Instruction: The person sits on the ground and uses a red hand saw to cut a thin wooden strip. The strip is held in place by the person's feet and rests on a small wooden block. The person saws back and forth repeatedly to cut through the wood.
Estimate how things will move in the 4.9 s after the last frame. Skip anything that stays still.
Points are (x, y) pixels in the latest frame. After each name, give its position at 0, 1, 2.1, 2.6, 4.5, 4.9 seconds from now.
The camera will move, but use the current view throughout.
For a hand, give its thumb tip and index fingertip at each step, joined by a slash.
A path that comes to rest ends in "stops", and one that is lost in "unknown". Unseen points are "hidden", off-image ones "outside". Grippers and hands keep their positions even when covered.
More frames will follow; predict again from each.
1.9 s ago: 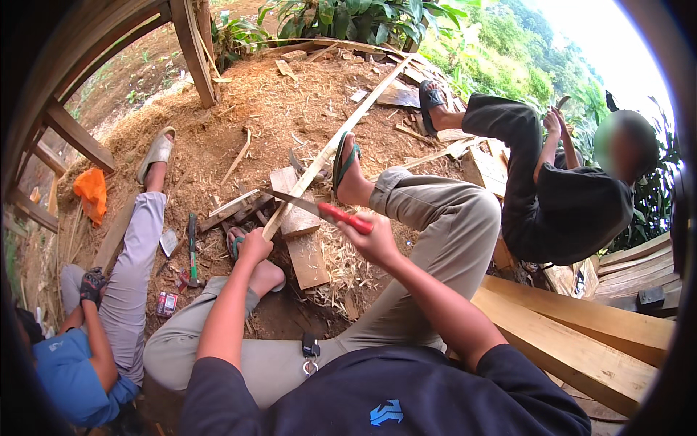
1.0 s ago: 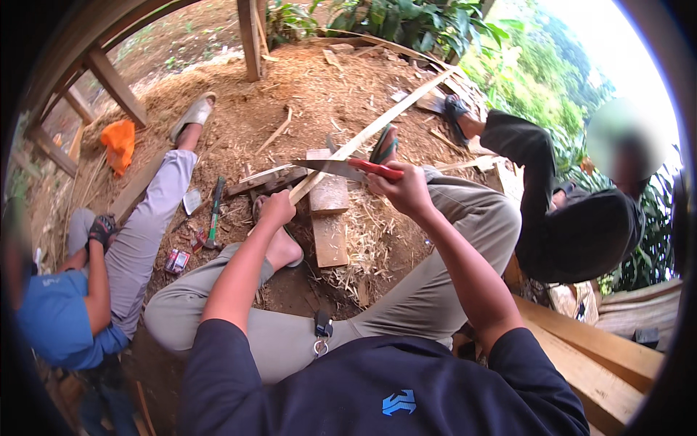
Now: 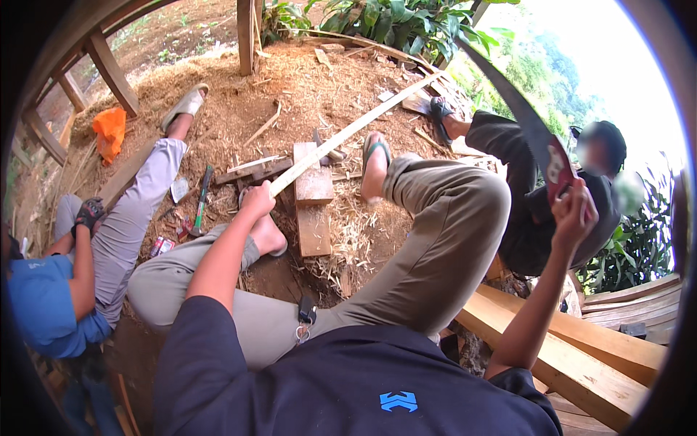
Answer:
red-handled hand saw: (538, 135) (410, 159) (404, 198) (404, 198) (403, 203) (421, 183)
long thin wooden strip: (346, 132) (339, 139) (351, 138) (375, 152) (352, 163) hidden
left hand: (272, 198)/(268, 188) (263, 190)/(261, 159) (259, 237)/(255, 230) (234, 231)/(232, 223) (255, 221)/(250, 214) unknown
right hand: (575, 180)/(564, 199) (416, 202)/(420, 195) (354, 143)/(356, 140) (362, 156)/(372, 157) (433, 275)/(436, 271) (452, 243)/(455, 238)

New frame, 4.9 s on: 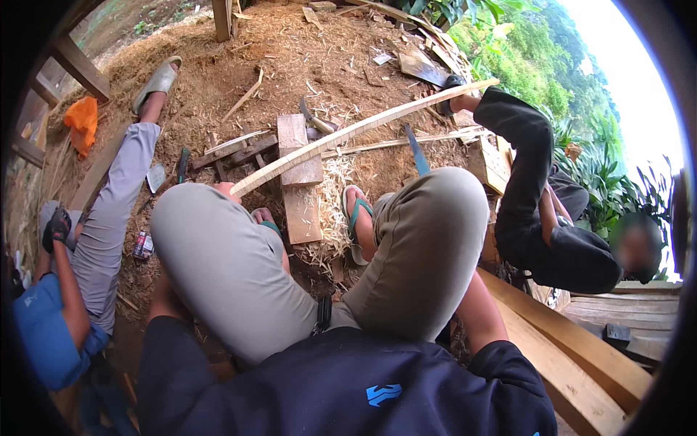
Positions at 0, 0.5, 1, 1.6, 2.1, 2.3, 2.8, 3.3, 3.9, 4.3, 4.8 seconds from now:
red-handled hand saw: (420, 161) (537, 204) (558, 176) (354, 184) (343, 190) (347, 188) (342, 187) (345, 185) (357, 186) (349, 189) (319, 202)
long thin wooden strip: hidden hidden hidden (327, 146) (330, 144) (342, 141) (327, 139) (345, 135) (339, 138) (320, 149) (321, 152)
right hand: (449, 227)/(453, 222) (548, 248)/(553, 243) (578, 229)/(578, 227) (424, 194)/(417, 208) (392, 224)/(387, 243) (395, 229)/(389, 245) (394, 236)/(387, 249) (392, 234)/(384, 250) (401, 231)/(394, 247) (394, 228)/(387, 244) (370, 245)/(365, 258)

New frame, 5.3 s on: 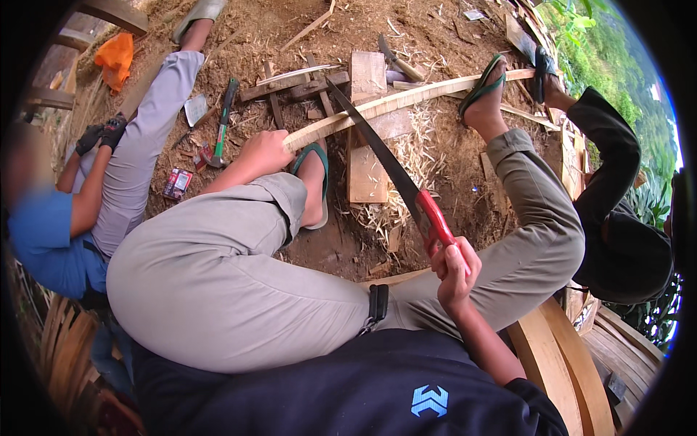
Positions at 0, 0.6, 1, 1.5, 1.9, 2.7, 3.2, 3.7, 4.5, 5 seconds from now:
red-handled hand saw: (401, 180) (410, 161) (422, 182) (413, 165) (433, 178) (450, 188) (449, 181) (424, 164) (425, 178) (465, 156)
left hand: (291, 153)/(283, 145) (283, 131)/(277, 127) (299, 151)/(291, 143) (297, 153)/(290, 144) (288, 151)/(282, 145) (289, 149)/(284, 145) (294, 146)/(289, 142) (295, 146)/(290, 144) (296, 143)/(290, 141) (285, 146)/(279, 143)
right hand: (453, 244)/(440, 253) (476, 217)/(461, 241) (484, 240)/(472, 264) (471, 214)/(465, 242) (509, 220)/(493, 251) (531, 241)/(512, 269) (527, 223)/(509, 260) (471, 201)/(465, 226) (462, 231)/(463, 250) (489, 209)/(492, 233)

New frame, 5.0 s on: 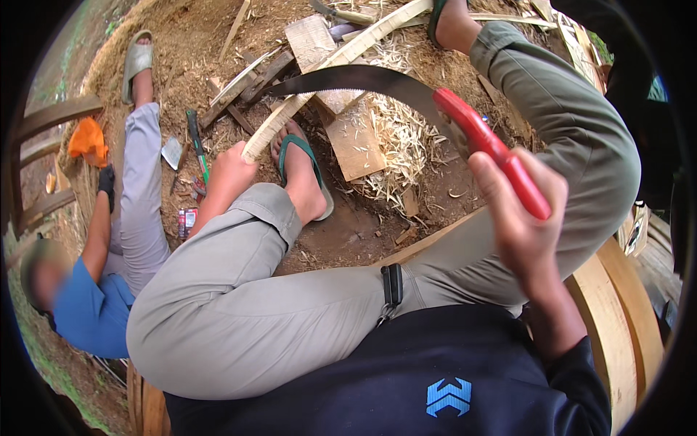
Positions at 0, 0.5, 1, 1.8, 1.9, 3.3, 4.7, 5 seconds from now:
red-handled hand saw: (419, 98) (461, 138) (444, 175) (449, 183) (449, 182) (363, 138) (427, 178) (370, 145)
long thin wooden strip: (351, 50) (356, 53) (356, 51) (352, 58) (350, 58) (343, 64) (347, 59) (348, 60)
right hand: (478, 159)/(493, 188) (529, 214)/(535, 237) (507, 249)/(519, 257) (509, 256)/(516, 261) (509, 256)/(515, 260) (436, 197)/(450, 207) (479, 248)/(486, 257) (421, 203)/(431, 210)

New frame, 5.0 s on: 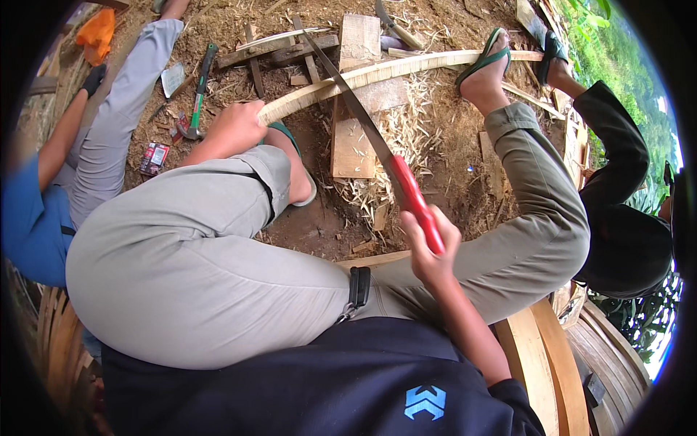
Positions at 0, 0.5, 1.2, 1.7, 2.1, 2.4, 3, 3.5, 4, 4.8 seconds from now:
red-handled hand saw: (383, 153) (395, 172) (397, 179) (394, 165) (404, 161) (426, 205) (403, 172) (394, 161) (403, 170) (429, 202)
right hand: (410, 220)/(416, 229) (417, 246)/(421, 254) (435, 246)/(427, 264) (433, 232)/(433, 251) (434, 222)/(436, 241) (460, 269)/(459, 287) (438, 232)/(437, 250) (428, 226)/(428, 244) (434, 231)/(441, 250) (463, 262)/(463, 283)

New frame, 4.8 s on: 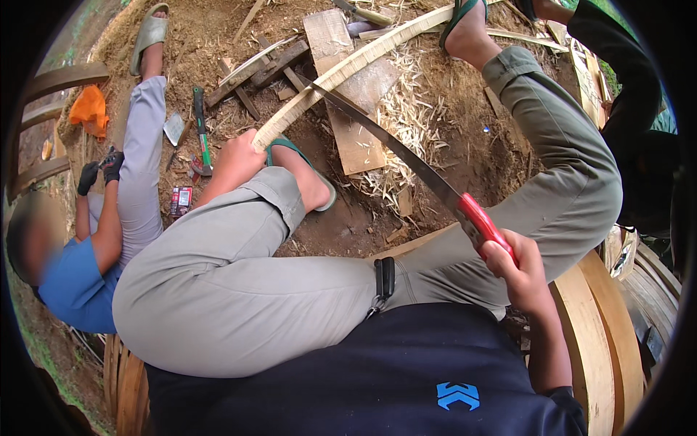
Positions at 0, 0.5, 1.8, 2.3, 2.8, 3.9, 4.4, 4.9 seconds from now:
red-handled hand saw: (433, 180) (428, 187) (412, 173) (410, 172) (425, 182) (426, 146) (394, 150) (355, 131)
right hand: (481, 236)/(488, 259) (472, 244)/(482, 263) (461, 231)/(472, 251) (465, 236)/(474, 252) (474, 242)/(485, 260) (519, 225)/(522, 233) (502, 228)/(504, 235) (414, 175)/(426, 198)

